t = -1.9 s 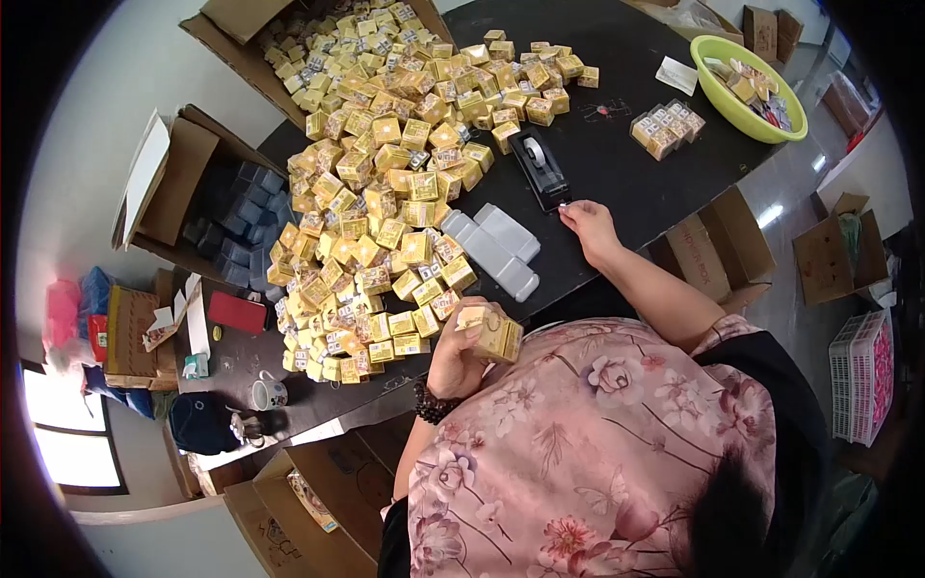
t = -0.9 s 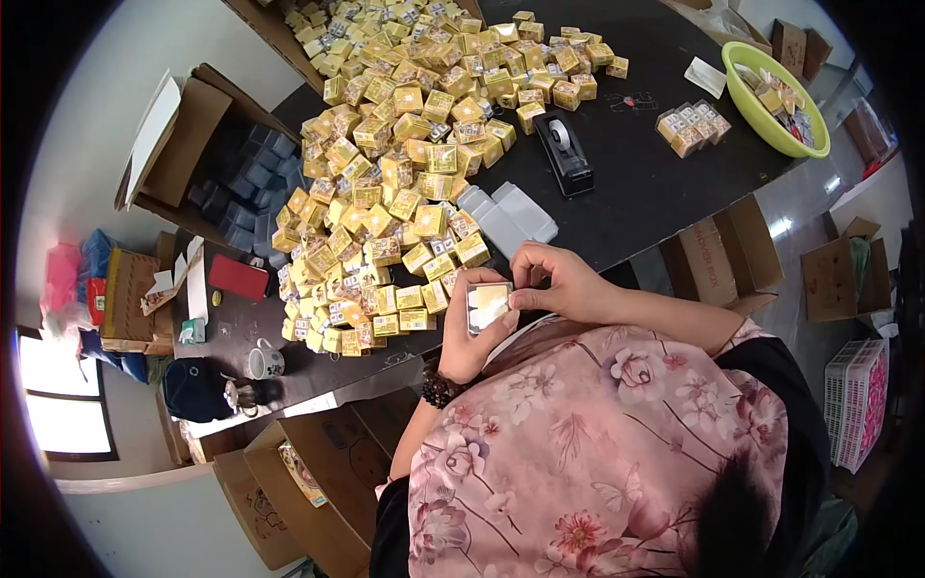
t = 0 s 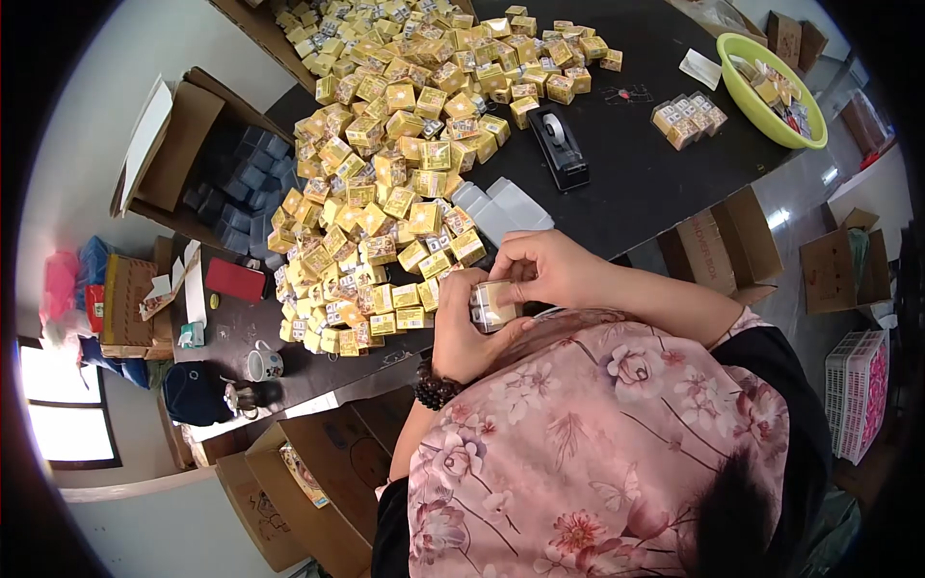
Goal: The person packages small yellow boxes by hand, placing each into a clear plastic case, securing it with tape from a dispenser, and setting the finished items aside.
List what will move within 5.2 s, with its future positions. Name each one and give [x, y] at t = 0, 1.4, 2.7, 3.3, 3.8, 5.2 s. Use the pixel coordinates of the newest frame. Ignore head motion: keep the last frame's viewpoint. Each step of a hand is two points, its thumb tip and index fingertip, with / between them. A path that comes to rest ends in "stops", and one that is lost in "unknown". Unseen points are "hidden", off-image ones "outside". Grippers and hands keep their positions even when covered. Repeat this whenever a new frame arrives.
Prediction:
clear plastic case filled with yellow boxes: [493, 303] [496, 323] [491, 293] [495, 293] [496, 300] [464, 277]
left hand: [524, 319]/[485, 279] [468, 339]/[492, 268] [480, 303]/[467, 257] [456, 296]/[449, 249] [457, 303]/[476, 254] [461, 291]/[425, 243]
right hand: [499, 293]/[497, 284] [522, 307]/[514, 294] [557, 307]/[563, 311] [677, 318]/[691, 315] [629, 224]/[623, 213] [514, 279]/[516, 284]

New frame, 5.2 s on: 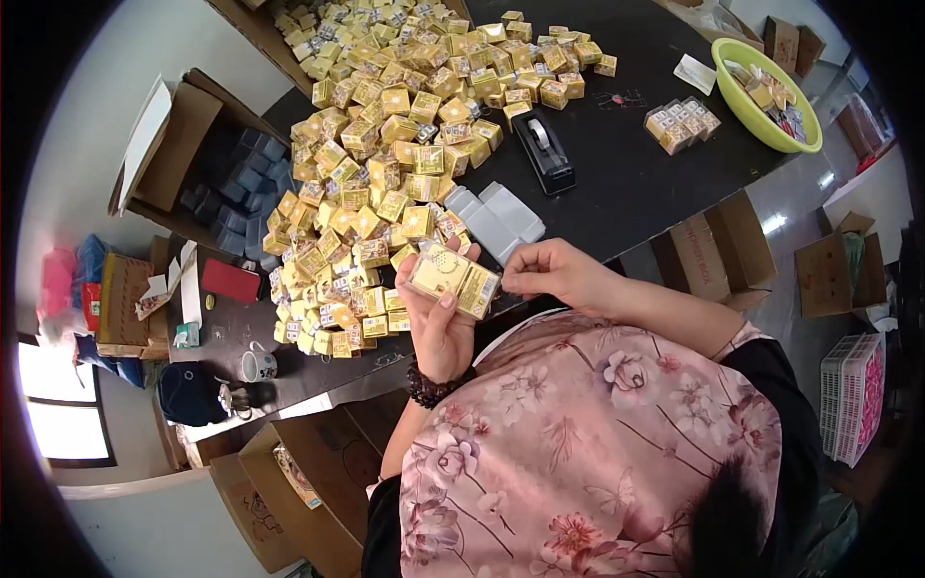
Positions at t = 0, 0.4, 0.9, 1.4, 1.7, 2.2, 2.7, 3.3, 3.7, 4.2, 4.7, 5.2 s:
clear plastic case filled with yellow boxes: [454, 280] [457, 282] [507, 287] [653, 132] stops
clear plastic case: [495, 232] [495, 232] [495, 232] [495, 232] [495, 232] [486, 258] [503, 301] [516, 309] [463, 277] [422, 257] [447, 268] [456, 254]
small yellow box: hidden hidden hidden hidden hidden hidden hidden hidden [482, 121] [458, 303] [474, 237] [460, 249]
left hand: [451, 293]/[416, 246] [441, 291]/[448, 245] [503, 305]/[479, 252] [504, 302]/[500, 270] [502, 299]/[501, 279] [481, 293]/[450, 255] [493, 311]/[484, 302] [512, 348]/[523, 332] [464, 319]/[445, 272] [462, 318]/[407, 264] [454, 304]/[436, 266] [458, 304]/[441, 266]
right hand: [504, 282]/[506, 287] [492, 301]/[516, 291] [541, 274]/[520, 287] [655, 146]/[664, 139] [515, 238]/[528, 213] [518, 240]/[516, 226] [506, 289]/[497, 291] [499, 137]/[476, 126] [481, 137]/[480, 106] [475, 319]/[476, 300] [482, 245]/[468, 210] [484, 260]/[476, 213]

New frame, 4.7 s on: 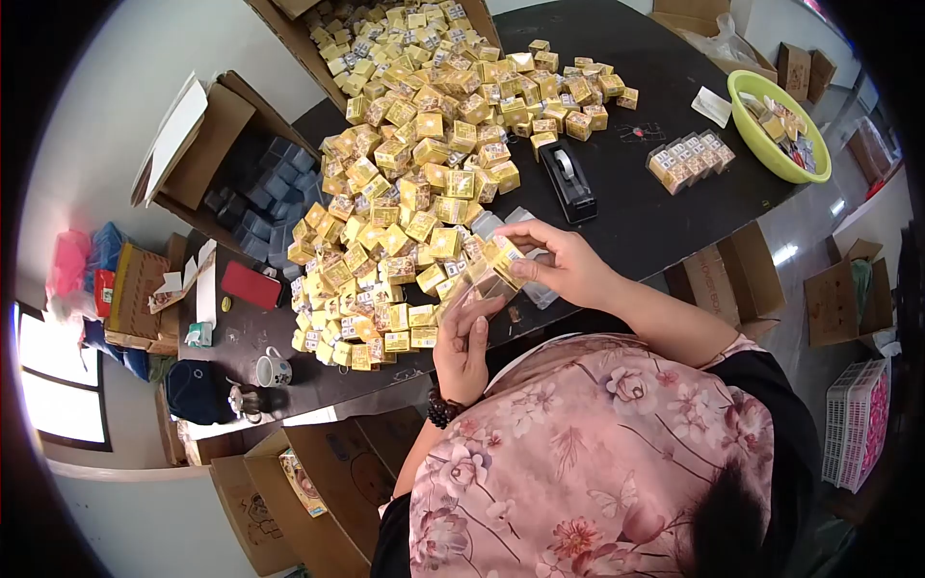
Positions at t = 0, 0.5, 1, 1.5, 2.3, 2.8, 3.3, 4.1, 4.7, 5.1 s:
clear plastic case: [476, 288] [485, 275] [494, 316] [502, 317] [448, 307] [485, 360] [450, 332] [474, 310] [492, 315] [494, 314]
small yellow box: [504, 260] [490, 270] [493, 306] [502, 310] [429, 311] [470, 375] [449, 335] [470, 322] [486, 327] [489, 326]
small yellow box: hidden hidden hidden hidden hidden hidden [446, 247] [475, 301] [494, 306] [496, 306]
left hand: [481, 321]/[466, 285] [485, 322]/[471, 285] [492, 324]/[472, 291] [502, 326]/[468, 290] [410, 317]/[415, 303] [464, 395]/[477, 354] [454, 343]/[445, 320] [498, 321]/[458, 284] [514, 334]/[481, 290] [517, 334]/[484, 289]
right hand: [512, 268]/[499, 234] [512, 282]/[507, 237] [508, 310]/[496, 292] [500, 298]/[497, 288] [453, 262]/[439, 230] [464, 274]/[448, 266] [445, 257]/[450, 239] [503, 306]/[495, 289] [509, 306]/[504, 300] [514, 298]/[510, 289]

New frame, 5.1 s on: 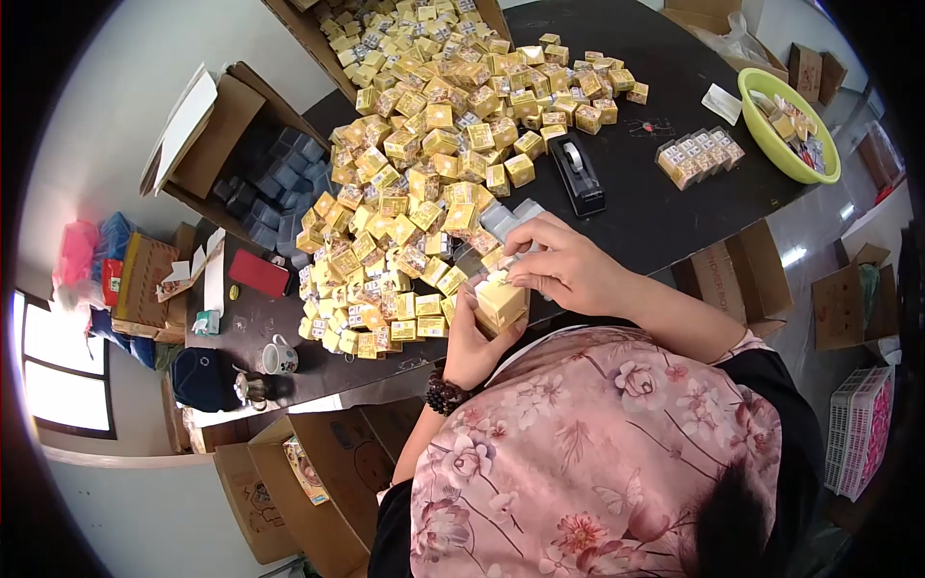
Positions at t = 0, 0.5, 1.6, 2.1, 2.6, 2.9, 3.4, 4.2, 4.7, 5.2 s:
clear plastic case: [500, 303] [500, 304] [542, 347] [535, 336] [558, 282] [579, 221] [587, 219] [602, 227] [591, 211] [581, 201]
small yellow box: [494, 315] [495, 317] [549, 366] [541, 356] [558, 301] [578, 236] [586, 233] [600, 243] [591, 226] [588, 216]
small yellow box: [502, 295] [500, 296] [533, 328] [530, 322] [558, 268] [579, 209] [588, 206] [604, 215] [592, 198] [574, 188]
left hand: [523, 324]/[491, 279] [519, 325]/[489, 281] [508, 342]/[518, 294] [520, 346]/[515, 297] [538, 246]/[564, 252] [564, 190]/[582, 194] [573, 186]/[593, 194] [592, 212]/[598, 190] [569, 178]/[593, 198] [537, 178]/[571, 186]
right hand: [520, 287]/[515, 278] [521, 291]/[507, 287] [515, 325]/[528, 309] [527, 316]/[514, 309] [582, 229]/[574, 222] [589, 185]/[589, 189] [598, 214]/[596, 216] [597, 242]/[612, 250] [603, 183]/[601, 191] [601, 226]/[597, 236]

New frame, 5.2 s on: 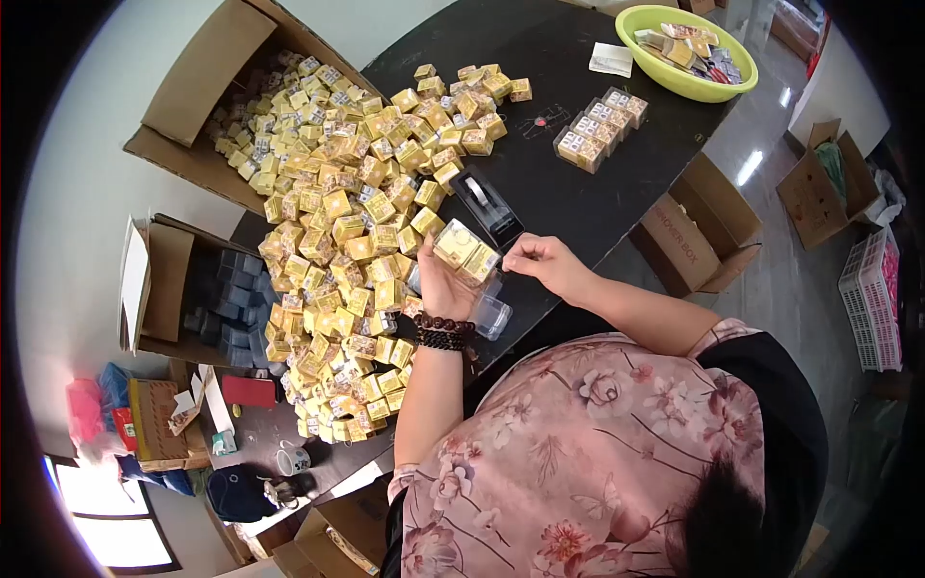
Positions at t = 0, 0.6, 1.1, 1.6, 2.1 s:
clear plastic case: [467, 251] [493, 275] [663, 132] [651, 136] [651, 136]
small yellow box: [480, 263] [508, 284] [664, 138] [651, 143] [651, 143]
small yellow box: [455, 243] [479, 265] [662, 128] [651, 131] [651, 131]
left hand: [429, 239]/[464, 231] [448, 263]/[487, 239] [407, 312]/[376, 297] [431, 328]/[407, 311] [449, 338]/[414, 317]
right hand: [505, 260]/[506, 270] [532, 257]/[507, 280] [664, 143]/[677, 123] [466, 290]/[467, 257] [453, 316]/[443, 304]

